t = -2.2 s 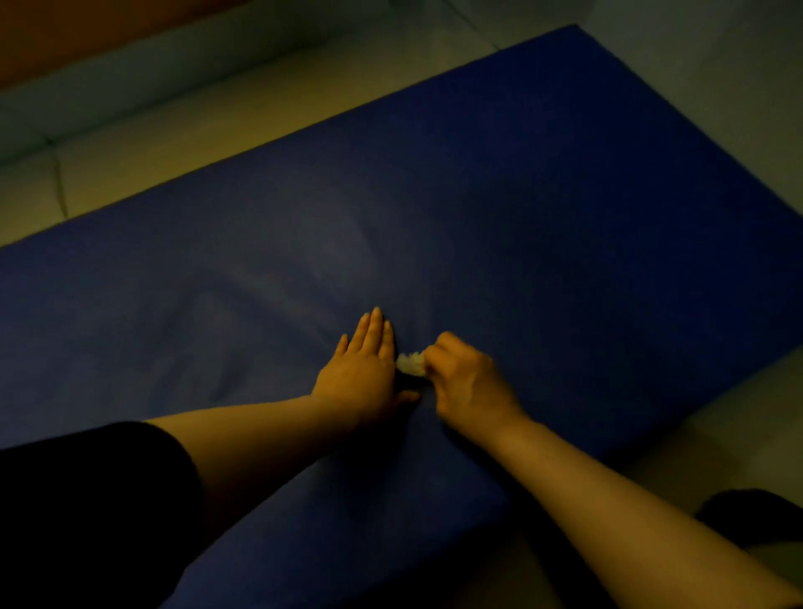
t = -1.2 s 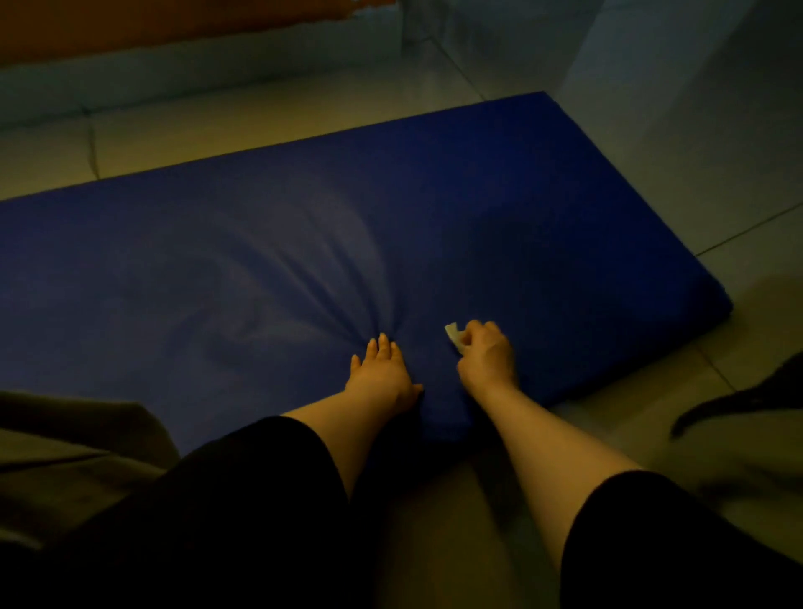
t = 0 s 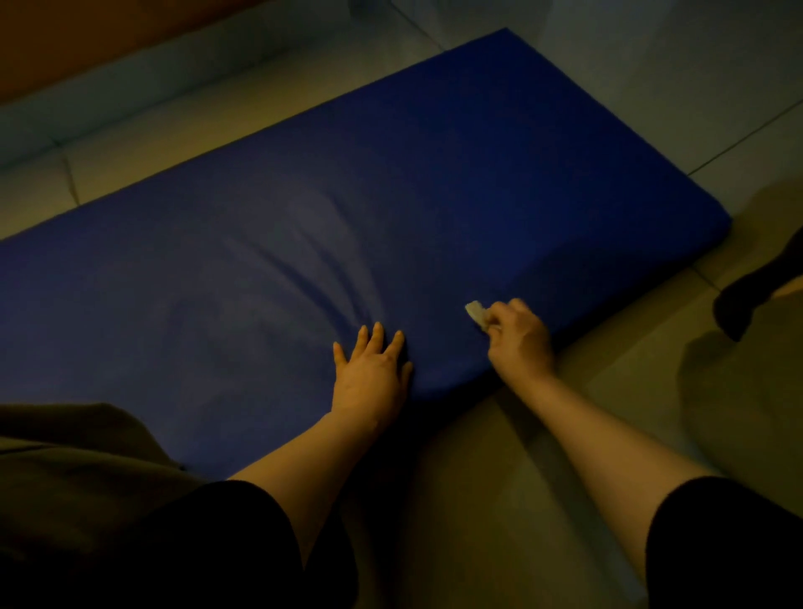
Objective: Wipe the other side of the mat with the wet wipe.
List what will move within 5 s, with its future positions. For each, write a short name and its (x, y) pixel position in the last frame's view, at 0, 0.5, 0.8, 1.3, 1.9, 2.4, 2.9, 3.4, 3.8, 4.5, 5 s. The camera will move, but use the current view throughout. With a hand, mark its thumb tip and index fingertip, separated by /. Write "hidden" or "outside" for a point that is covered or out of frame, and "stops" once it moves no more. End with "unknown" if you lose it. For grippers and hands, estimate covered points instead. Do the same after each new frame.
crumpled white wet wipe: (478, 314) (477, 335) (438, 373) (479, 343) (536, 308) (480, 294) (429, 289) (407, 282) (406, 275) (444, 215) (380, 230)
left hand: (409, 358)/(398, 323) (405, 364)/(412, 328) (410, 370)/(410, 330) (440, 363)/(436, 330) (464, 343)/(446, 294) (462, 346)/(421, 300) (462, 349)/(419, 306) (463, 354)/(413, 312) (435, 325)/(413, 305) (393, 290)/(372, 225) (372, 230)/(326, 181)
right hand: (499, 332)/(494, 330) (498, 353)/(493, 349) (451, 380)/(453, 387) (499, 361)/(490, 357) (555, 325)/(548, 318) (495, 304)/(485, 299) (441, 295)/(432, 290) (416, 290)/(405, 284) (426, 284)/(412, 278) (457, 224)/(449, 218) (393, 239)/(380, 232)

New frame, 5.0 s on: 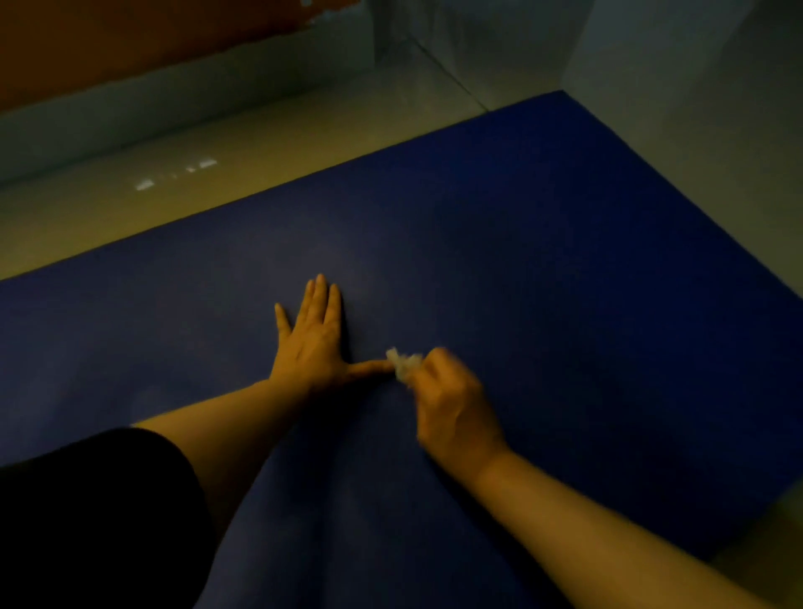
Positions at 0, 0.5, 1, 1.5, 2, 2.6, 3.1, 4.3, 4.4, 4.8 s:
crumpled white wet wipe: (404, 364) (368, 346) (364, 323) (374, 285) (373, 244) (310, 242) (291, 217) (333, 165) (374, 140) (359, 167)
left hand: (393, 365)/(333, 279) (396, 376)/(332, 278) (389, 375)/(332, 277) (378, 342)/(332, 271) (359, 319)/(302, 243) (304, 263)/(287, 234) (270, 219)/(252, 196) (327, 227)/(292, 198) (325, 225)/(293, 199) (322, 222)/(308, 208)
right hand: (422, 380)/(404, 365) (390, 368)/(377, 361) (372, 358)/(378, 342) (384, 317)/(380, 300) (396, 267)/(388, 261) (319, 256)/(312, 244) (309, 236)/(306, 232) (347, 187)/(330, 170) (381, 157)/(374, 159) (385, 187)/(368, 173)

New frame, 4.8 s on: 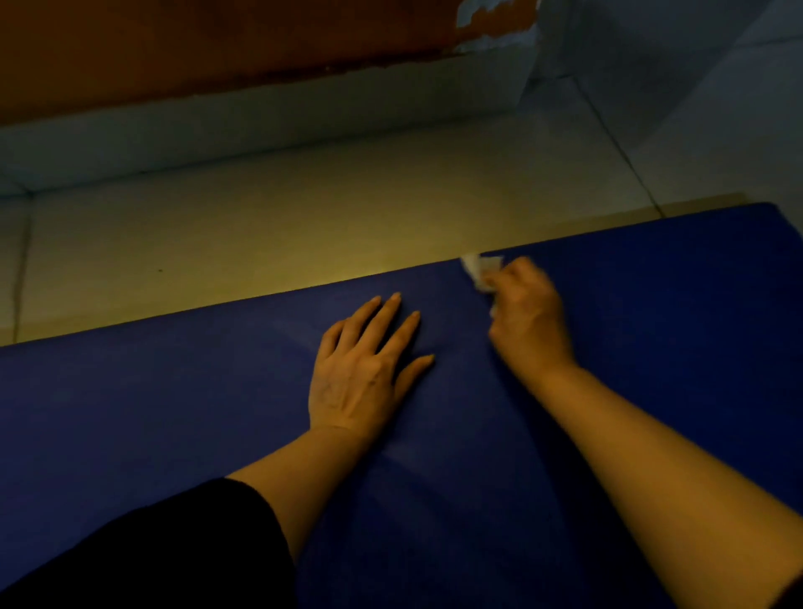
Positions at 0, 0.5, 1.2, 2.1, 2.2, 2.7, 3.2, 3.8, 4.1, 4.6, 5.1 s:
crumpled white wet wipe: (482, 270) (526, 316) (507, 415) (513, 503) (574, 468) (585, 534) (617, 608) outside outside outside outside
left hand: (424, 353)/(406, 314) (433, 360)/(418, 324) (460, 455)/(467, 385) (456, 591)/(458, 444) (455, 594)/(459, 445) (444, 596)/(479, 504) outside outside outside outside outside
right hand: (510, 306)/(491, 280) (535, 343)/(526, 328) (531, 444)/(517, 435) (545, 539)/(529, 529) (601, 512)/(588, 498) (613, 582)/(602, 569) outside outside outside outside outside

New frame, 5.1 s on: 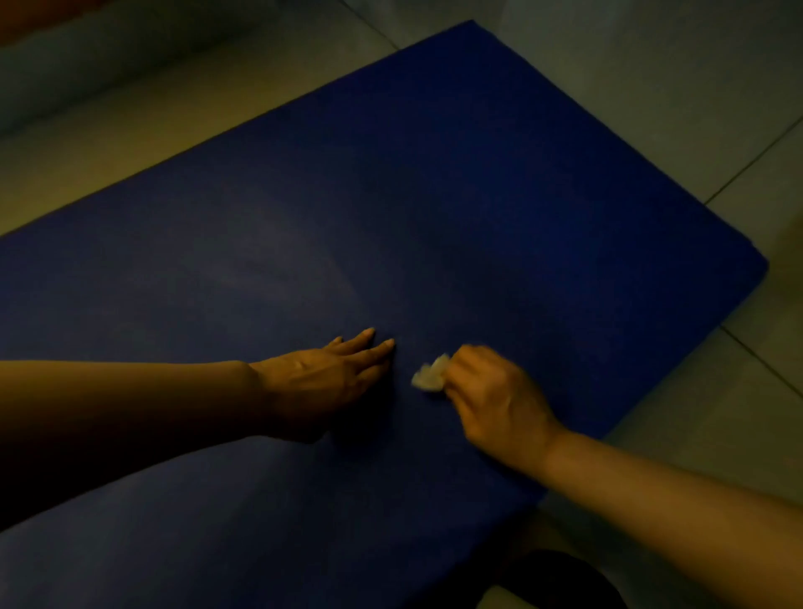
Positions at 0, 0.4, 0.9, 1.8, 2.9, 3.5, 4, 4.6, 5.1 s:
crumpled white wet wipe: (432, 374) (469, 371) (465, 423) (469, 454) (612, 355) (511, 380) (490, 332) (498, 263) (439, 269)
left hand: (335, 410)/(388, 353) (378, 463)/(424, 388) (389, 454)/(441, 394) (404, 471)/(432, 424) (471, 472)/(523, 391) (469, 461)/(487, 370) (433, 404)/(450, 353) (417, 366)/(443, 333) (408, 329)/(417, 294)
right hand: (452, 377)/(446, 386) (486, 372)/(483, 385) (491, 434)/(481, 444) (492, 460)/(484, 462) (635, 369)/(628, 365) (533, 396)/(527, 400) (514, 337)/(504, 336) (518, 274)/(514, 278) (459, 278)/(456, 280)

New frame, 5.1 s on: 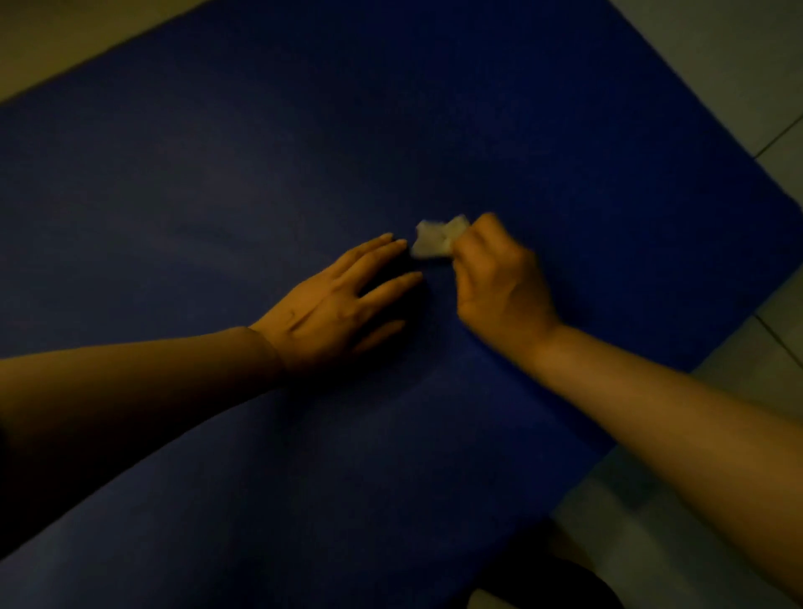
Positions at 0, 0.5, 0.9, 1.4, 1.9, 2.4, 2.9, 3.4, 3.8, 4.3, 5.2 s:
crumpled white wet wipe: (440, 239) (389, 235) (371, 189) (335, 158) (365, 68) (350, 29) (310, 9) (257, 37) (254, 17) outside outside
left hand: (402, 315)/(412, 269) (358, 247)/(358, 213) (315, 161)/(306, 131) (314, 160)/(284, 111) (311, 157)/(281, 107) (313, 156)/(269, 103) (313, 158)/(273, 108) (312, 161)/(274, 111) (314, 162)/(282, 123) (242, 67)/(229, 61) (299, 78)/(269, 39)
right hand: (465, 251)/(460, 253) (418, 247)/(418, 260) (401, 210)/(397, 216) (365, 172)/(360, 175) (375, 83)/(368, 83) (368, 48)/(367, 44) (325, 35)/(324, 23) (278, 59)/(277, 58) (281, 37)/(278, 38) outside/(269, 7) outside

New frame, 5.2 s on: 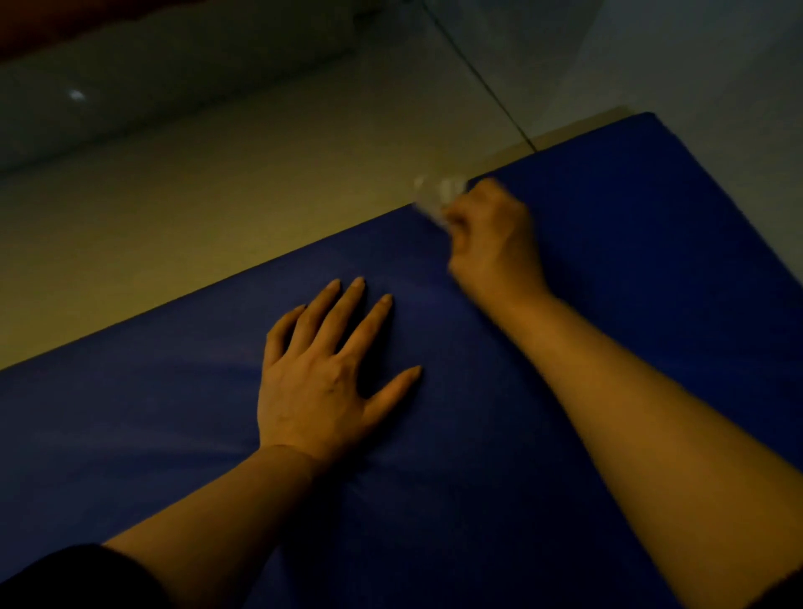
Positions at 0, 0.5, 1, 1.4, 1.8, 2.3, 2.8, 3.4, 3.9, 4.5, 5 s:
crumpled white wet wipe: (439, 198) (512, 227) (557, 255) (570, 283) (605, 335) (614, 395) (595, 473) (599, 583) outside (777, 598) outside
left hand: (415, 361)/(383, 291) (416, 361)/(384, 290) (414, 361)/(385, 291) (414, 368)/(391, 299) (409, 381)/(427, 328) (524, 555)/(533, 433) (535, 590)/(539, 459) (537, 603)/(580, 530) outside/(578, 561) outside outside
right hand: (463, 222)/(454, 213) (522, 255)/(523, 221) (572, 288)/(569, 258) (588, 315)/(578, 296) (623, 364)/(606, 347) (639, 433)/(625, 415) (615, 512)/(585, 471) outside outside outside/(784, 602) outside

